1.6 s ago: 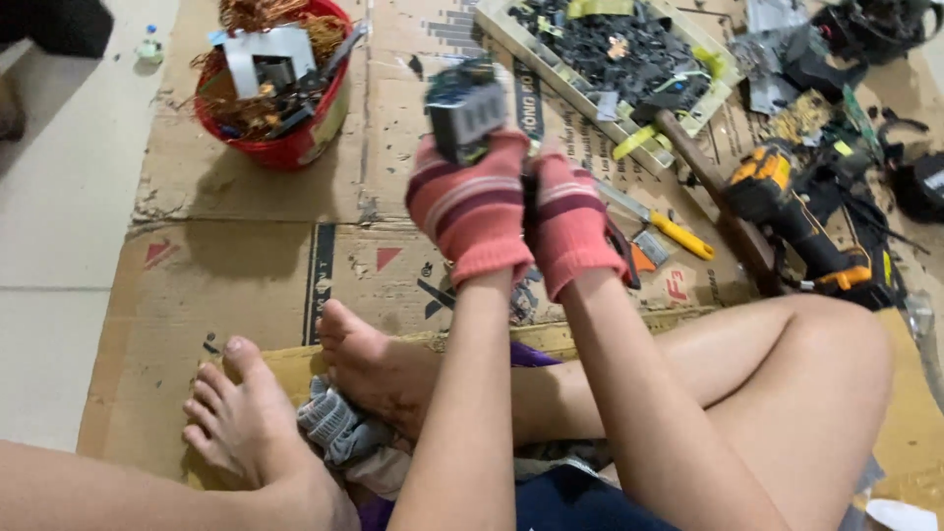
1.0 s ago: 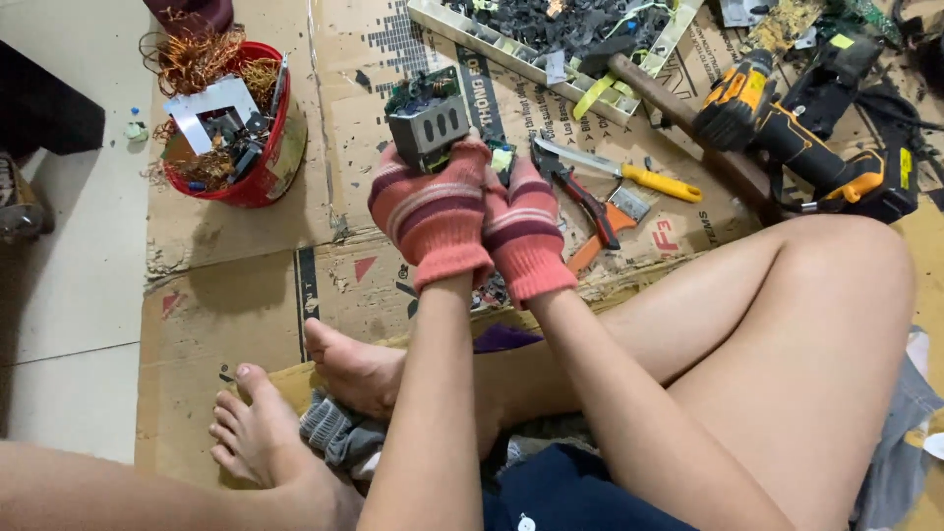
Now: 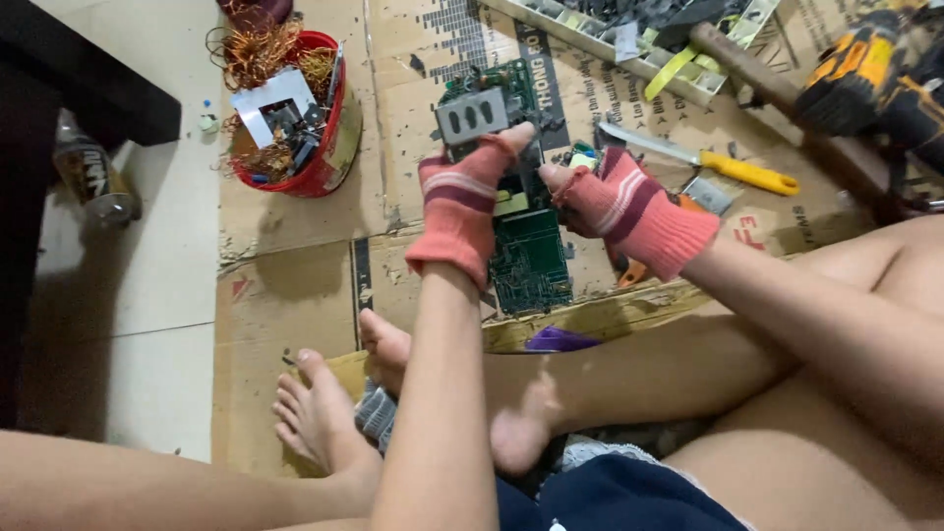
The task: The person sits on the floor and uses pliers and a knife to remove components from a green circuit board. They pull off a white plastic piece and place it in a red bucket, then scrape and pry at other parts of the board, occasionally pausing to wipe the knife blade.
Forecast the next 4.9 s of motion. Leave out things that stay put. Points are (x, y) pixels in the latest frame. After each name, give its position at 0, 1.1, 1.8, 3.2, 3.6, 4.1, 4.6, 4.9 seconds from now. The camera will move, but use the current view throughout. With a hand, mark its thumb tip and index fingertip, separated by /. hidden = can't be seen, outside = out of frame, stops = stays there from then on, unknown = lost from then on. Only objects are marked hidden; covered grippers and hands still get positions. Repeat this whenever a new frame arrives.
green circuit board with metal heatsink: (510, 199) (439, 185) (428, 236) (447, 112) (461, 108) (446, 149) (443, 118) (454, 114)
red and black pliers: (665, 199) (665, 199) (665, 199) (503, 232) (499, 230) (501, 213) (504, 233) (508, 232)
small black and yellow transformer piece: (580, 159) (597, 139) (624, 186) stops
left hand: (516, 139)/(499, 133) (454, 144)/(442, 146) (409, 173)/(403, 188) (460, 102)/(399, 78) (476, 108)/(415, 76) (429, 85)/(404, 80) (453, 92)/(384, 83) (438, 96)/(398, 80)
right hand: (550, 173)/(568, 201) (530, 164)/(544, 202) (643, 193)/(682, 220) (500, 247)/(476, 239) (496, 235)/(490, 242) (513, 252)/(511, 233) (494, 250)/(486, 250) (499, 237)/(484, 251)

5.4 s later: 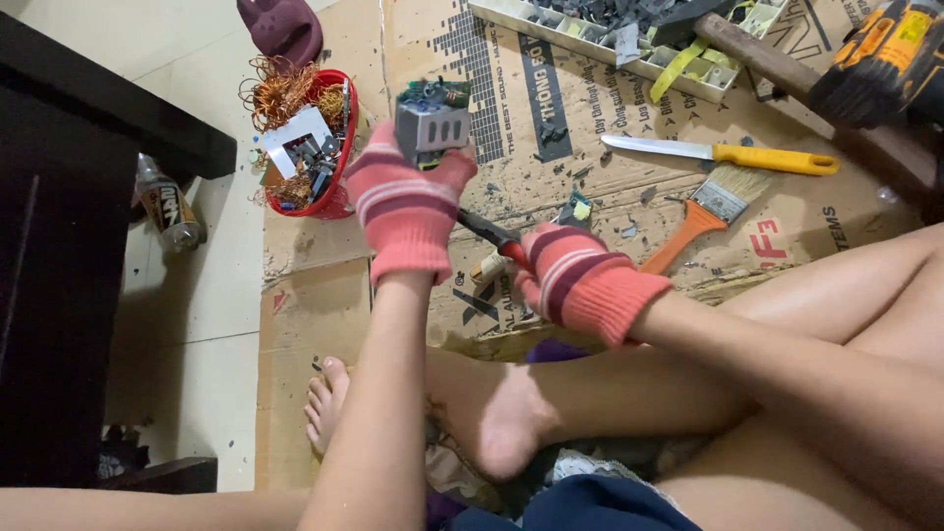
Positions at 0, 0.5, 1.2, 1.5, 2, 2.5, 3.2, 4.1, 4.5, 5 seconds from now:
green circuit board with metal heatsink: (435, 145) (417, 219) (433, 270) stops
red and black pliers: (509, 245) (508, 216) (544, 196) (539, 210) (566, 190) (631, 160) (740, 354) stops
yellow-handled knife: (717, 153) (717, 153) (717, 153) (717, 153) (717, 153) (717, 153) (717, 153) (717, 153) (738, 155) (653, 45)
small black and yellow transformer piece: (575, 211) (575, 211) (575, 211) (575, 211) (575, 211) (575, 211) (536, 221) (515, 244) (549, 205) (497, 119)
left hand: (475, 145)/(416, 109) (455, 182)/(427, 161) (457, 186)/(464, 193) (455, 214)/(457, 217) (246, 182)/(239, 174) (497, 259)/(484, 243) (510, 242)/(494, 233) (500, 208)/(536, 209) (544, 162)/(580, 168) (583, 57)/(573, 3)
right hand: (527, 286)/(531, 283) (527, 222)/(514, 214) (560, 227)/(575, 205) (558, 244)/(562, 210) (574, 217)/(583, 202) (648, 179)/(676, 184) (556, 236)/(558, 215) (674, 148)/(659, 129) (774, 145)/(782, 127) (677, 11)/outside

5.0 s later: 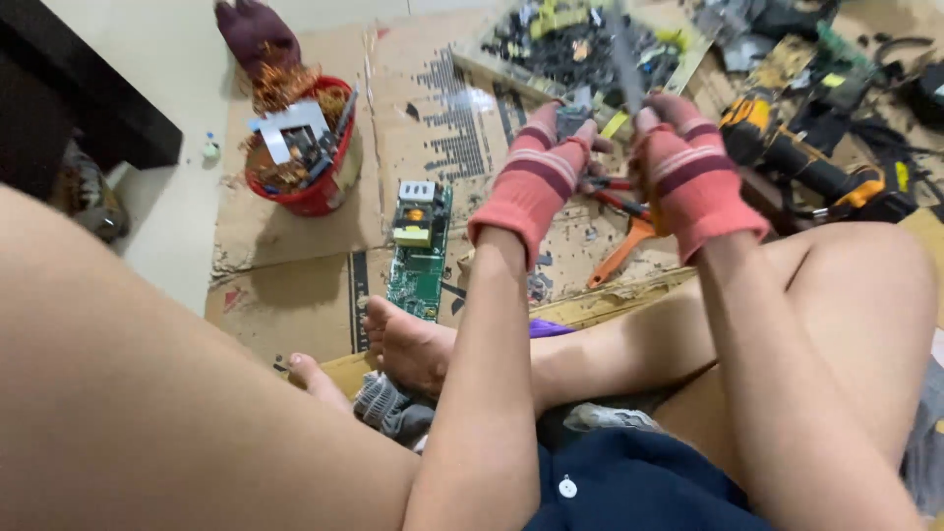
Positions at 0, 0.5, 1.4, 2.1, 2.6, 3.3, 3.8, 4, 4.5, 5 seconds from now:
yellow-handled knife: (639, 115) (495, 252) (455, 312) (501, 328) (516, 310) (504, 328) (522, 291) (489, 313) (486, 318) (491, 331)
small black and yellow transformer piece: (571, 121) (539, 171) (534, 213) hidden hidden hidden hidden hidden hidden hidden
left hand: (588, 130)/(581, 103) (563, 172)/(535, 138) (566, 210)/(538, 176) (592, 204)/(561, 177) (589, 212)/(561, 186) (591, 219)/(563, 195) (588, 227)/(560, 201) (589, 230)/(561, 205) (583, 226)/(556, 205) (563, 222)/(538, 201)
right hand: (642, 118)/(638, 94) (560, 184)/(548, 156) (564, 233)/(551, 198) (597, 234)/(596, 217) (602, 242)/(596, 223) (599, 242)/(597, 220) (595, 226)/(593, 215) (590, 233)/(587, 220) (594, 235)/(594, 223) (585, 233)/(602, 226)

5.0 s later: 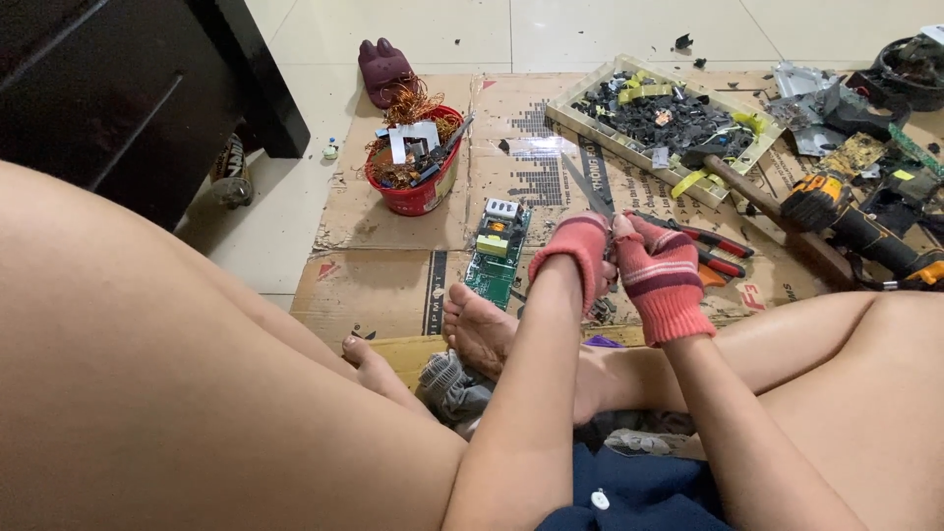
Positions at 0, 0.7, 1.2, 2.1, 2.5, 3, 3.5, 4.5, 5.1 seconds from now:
yellow-handled knife: (605, 211) (627, 220) (615, 219) (594, 217) (583, 209) (575, 222) (582, 219) (580, 234) (580, 236)
small black and yellow transformer piece: hidden hidden hidden (562, 221) (560, 216) (541, 224) (563, 231) (563, 244) (573, 248)
left hand: (591, 211)/(567, 193) (577, 210)/(555, 192) (572, 218)/(551, 200) (581, 213)/(559, 210) (580, 208)/(558, 211) (555, 212)/(533, 213) (571, 223)/(554, 220) (581, 243)/(569, 235) (605, 252)/(586, 238)
right hand: (611, 222)/(623, 222) (630, 229)/(633, 228) (678, 248)/(651, 263) (591, 230)/(585, 236) (589, 222)/(582, 226) (566, 233)/(566, 240) (589, 235)/(586, 241) (579, 260)/(575, 263) (581, 256)/(579, 263)

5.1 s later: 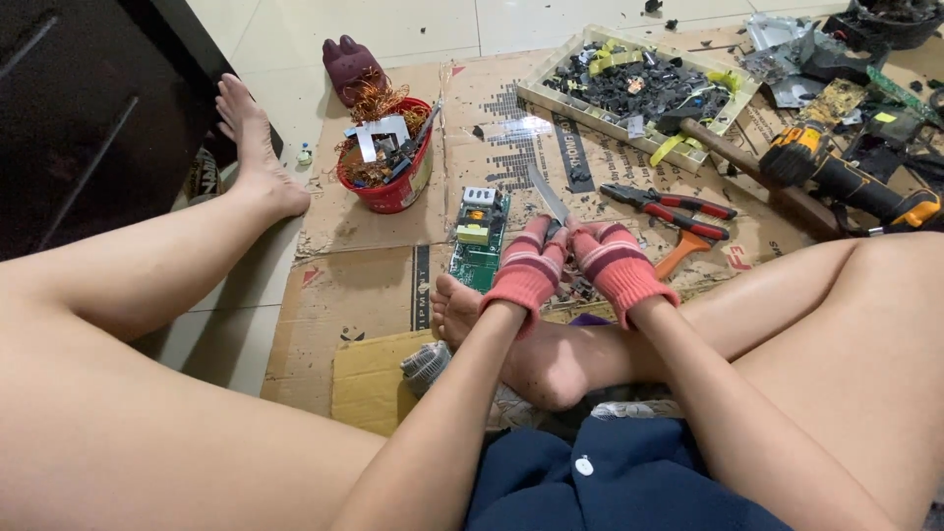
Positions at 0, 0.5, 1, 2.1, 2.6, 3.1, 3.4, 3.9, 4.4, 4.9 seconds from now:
yellow-handled knife: (562, 215) (570, 207) (563, 208) (505, 149) (535, 176) (591, 230) (591, 234) (591, 237) (579, 226) (613, 210)
small black and yellow transformer piece: (553, 229) (560, 222) (554, 222) (497, 175) (527, 191) (573, 242) (571, 248) (574, 249) (576, 226) (578, 201)
left hand: (584, 229)/(567, 217) (567, 229)/(551, 214) (568, 228)/(559, 221) (485, 166)/(497, 161) (537, 194)/(539, 190) (588, 245)/(579, 238) (582, 248)/(572, 240) (594, 243)/(580, 235) (589, 229)/(576, 224) (585, 201)/(579, 194)
right hand: (563, 235)/(565, 242) (570, 225)/(570, 233) (559, 220)/(563, 228) (510, 185)/(513, 181) (542, 197)/(550, 211) (579, 237)/(579, 254) (586, 236)/(583, 255) (589, 230)/(585, 251) (594, 215)/(581, 242) (595, 216)/(603, 216)

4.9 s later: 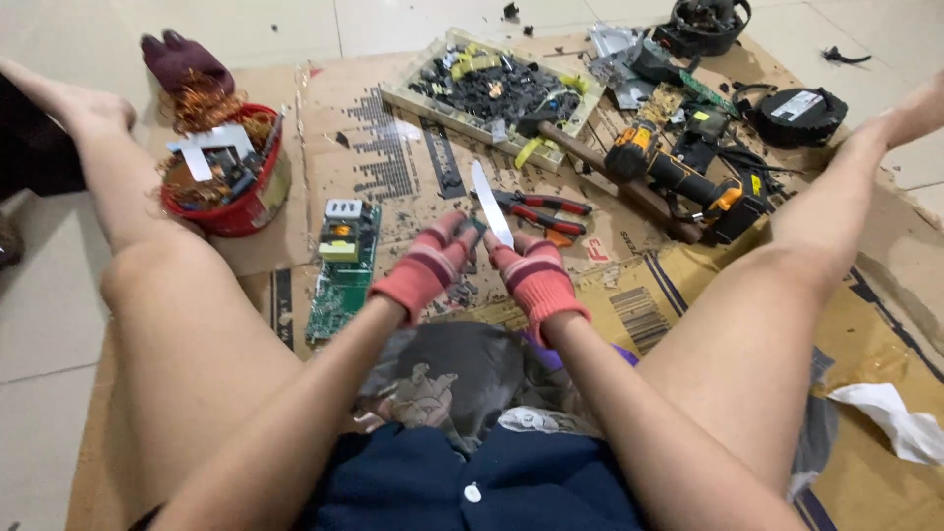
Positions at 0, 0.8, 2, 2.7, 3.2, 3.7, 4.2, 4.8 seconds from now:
yellow-handled knife: (504, 237) (483, 241) (468, 266) (463, 338) (470, 371) (362, 394) (443, 336) (501, 286)
small black and yellow transformer piece: (472, 229) hidden (460, 281) (324, 246) (297, 241) (280, 240) (279, 251) (323, 267)
gray patterned cloth: (450, 376) (450, 376) (450, 376) (450, 376) (450, 376) (497, 402) (487, 426) (463, 397)
left hand: (477, 229)/(474, 221) (487, 255)/(477, 259) (475, 287)/(466, 268) (333, 236)/(321, 235) (302, 235)/(291, 238) (281, 234)/(267, 235) (278, 243)/(285, 245) (325, 261)/(325, 262)
right hand: (486, 245)/(497, 243) (450, 245)/(463, 254) (473, 271)/(476, 275) (431, 346)/(434, 339) (468, 393)/(448, 397) (332, 396)/(327, 376) (407, 348)/(410, 350) (488, 260)/(491, 270)

